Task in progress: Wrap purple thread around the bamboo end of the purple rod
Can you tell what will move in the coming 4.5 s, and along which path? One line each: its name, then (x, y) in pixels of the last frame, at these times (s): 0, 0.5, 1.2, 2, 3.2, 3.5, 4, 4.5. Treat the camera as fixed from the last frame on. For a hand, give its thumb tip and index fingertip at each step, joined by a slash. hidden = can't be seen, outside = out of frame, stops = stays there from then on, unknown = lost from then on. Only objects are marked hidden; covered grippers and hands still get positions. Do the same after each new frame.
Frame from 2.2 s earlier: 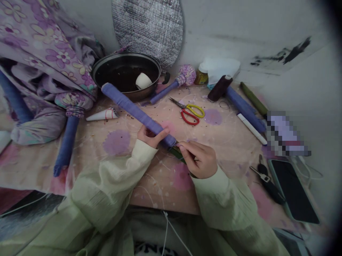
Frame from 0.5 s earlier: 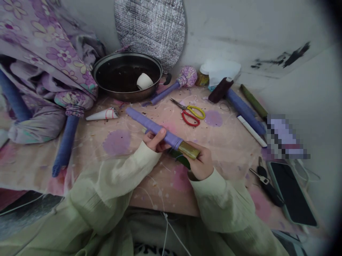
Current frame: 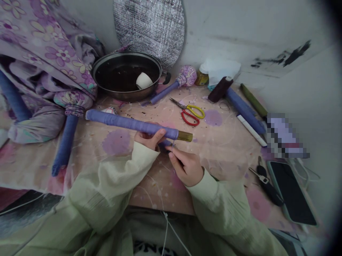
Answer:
purple thread-wrapped bamboo rod: (140, 127) (144, 129) (138, 131) (152, 125) (155, 130) (159, 129) (137, 125) (144, 126)
thin purple thread: (174, 143) (175, 143) (177, 145) (176, 154) (179, 150) (182, 147) (174, 141) (165, 150)
left hand: (165, 129)/(155, 126) (165, 129)/(158, 127) (171, 135)/(159, 131) (174, 139)/(166, 139) (172, 133)/(163, 134) (172, 136)/(167, 131) (159, 119)/(155, 129) (159, 122)/(154, 122)
right hand: (171, 155)/(162, 148) (173, 157)/(163, 149) (177, 153)/(170, 152) (179, 152)/(175, 155) (184, 148)/(180, 150) (187, 144)/(183, 145) (181, 154)/(177, 156) (164, 167)/(161, 172)

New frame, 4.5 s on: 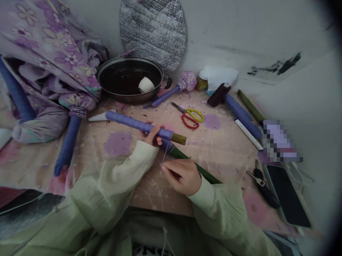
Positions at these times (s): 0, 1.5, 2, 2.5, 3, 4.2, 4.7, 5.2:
purple thread-wrapped bamboo rod: (146, 128) (155, 134) (147, 131) (143, 130) (145, 128) (157, 133) (158, 138) (161, 135)
thin purple thread: (166, 151) (183, 150) (176, 145) (177, 146) (178, 151) (179, 153) (180, 154) (176, 150)
left hand: (161, 125)/(156, 125) (170, 134)/(162, 133) (167, 130)/(157, 130) (169, 133)/(157, 129) (174, 135)/(161, 132) (173, 133)/(163, 135) (169, 135)/(165, 135) (164, 131)/(169, 136)
right hand: (165, 168)/(162, 173) (189, 143)/(186, 145) (174, 151)/(166, 151) (174, 155)/(166, 156) (180, 154)/(175, 157) (182, 150)/(179, 153) (181, 151)/(181, 153) (176, 150)/(175, 151)

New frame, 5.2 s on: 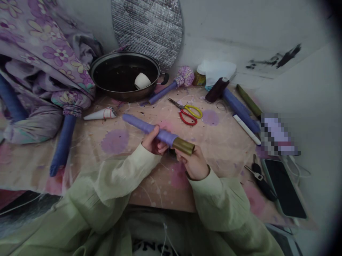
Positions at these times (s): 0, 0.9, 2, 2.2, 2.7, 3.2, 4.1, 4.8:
purple thread-wrapped bamboo rod: (158, 132) (139, 127) (152, 132) (150, 132) (150, 135) (155, 136) (156, 126) (158, 120)
thin purple thread: (174, 147) (177, 144) (179, 154) (179, 154) (176, 155) (179, 156) (185, 149) (181, 149)
left hand: (161, 128)/(166, 133) (167, 131)/(155, 127) (165, 137)/(161, 133) (164, 138)/(161, 133) (159, 140)/(157, 135) (162, 141)/(162, 134) (167, 136)/(163, 120) (168, 134)/(163, 119)
right hand: (173, 146)/(172, 148) (179, 149)/(173, 150) (178, 150)/(180, 153) (178, 150)/(180, 154) (176, 150)/(176, 155) (181, 147)/(179, 153) (189, 139)/(186, 146) (181, 143)/(181, 148)

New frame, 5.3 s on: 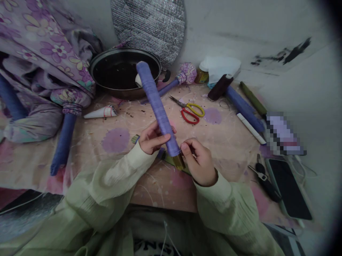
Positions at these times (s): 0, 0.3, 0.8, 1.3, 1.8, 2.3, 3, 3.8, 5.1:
purple thread-wrapped bamboo rod: (160, 116) (160, 113) (164, 121) (157, 124) (153, 123) (152, 128) (154, 125) (148, 115) (154, 127)
thin purple thread: (180, 150) (182, 152) (182, 151) (177, 153) (171, 158) (172, 155) (169, 159) (171, 151) (169, 158)
left hand: (173, 137)/(172, 124) (174, 136)/(169, 120) (171, 138)/(171, 117) (164, 135)/(173, 120) (162, 131)/(163, 123) (154, 123)/(159, 127) (146, 119)/(161, 126) (163, 123)/(158, 112) (169, 132)/(169, 123)
right hand: (182, 145)/(182, 151) (184, 145)/(183, 153) (184, 144)/(183, 152) (178, 147)/(180, 155) (170, 160)/(173, 160) (173, 155)/(174, 156) (168, 157)/(172, 160) (173, 152)/(172, 154) (170, 159)/(173, 157)

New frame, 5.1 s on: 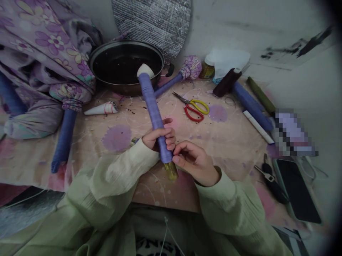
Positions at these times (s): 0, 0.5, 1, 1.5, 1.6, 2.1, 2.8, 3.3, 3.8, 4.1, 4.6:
purple thread-wrapped bamboo rod: (157, 124) (157, 126) (167, 124) (165, 120) (164, 121) (159, 127) (159, 121) (158, 116) (155, 124) (159, 123) (156, 122)
thin purple thread: (173, 158) (172, 160) (172, 157) (175, 155) (176, 156) (175, 156) (174, 152) (177, 150) (171, 155) stops
left hand: (173, 130)/(173, 121) (164, 132)/(177, 122) (178, 130)/(171, 124) (172, 125)/(172, 124) (170, 125)/(172, 121) (166, 119)/(162, 120) (157, 114)/(165, 109) (161, 116)/(164, 108) (154, 114)/(162, 121) (154, 111)/(165, 117) (150, 116)/(165, 114)
right hand: (174, 158)/(176, 157) (171, 156)/(169, 159) (169, 156)/(167, 157) (175, 153)/(176, 151) (177, 155)/(177, 151) (175, 156)/(176, 155) (176, 154)/(175, 154) (179, 148)/(179, 151) (172, 155)/(172, 155) stops

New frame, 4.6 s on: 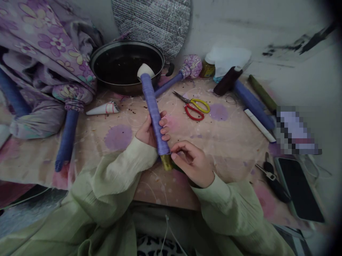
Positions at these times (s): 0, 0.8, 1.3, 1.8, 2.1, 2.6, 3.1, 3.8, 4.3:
purple thread-wrapped bamboo rod: (157, 122) (161, 120) (162, 125) (161, 125) (159, 128) (162, 126) (163, 120) (160, 129) (157, 129)
left hand: (151, 115)/(165, 113) (156, 115)/(169, 114) (157, 119)/(166, 123) (155, 118)/(168, 116) (159, 120)/(162, 121) (158, 119)/(170, 117) (160, 117)/(171, 117) (153, 122)/(168, 120) (158, 122)/(164, 124)

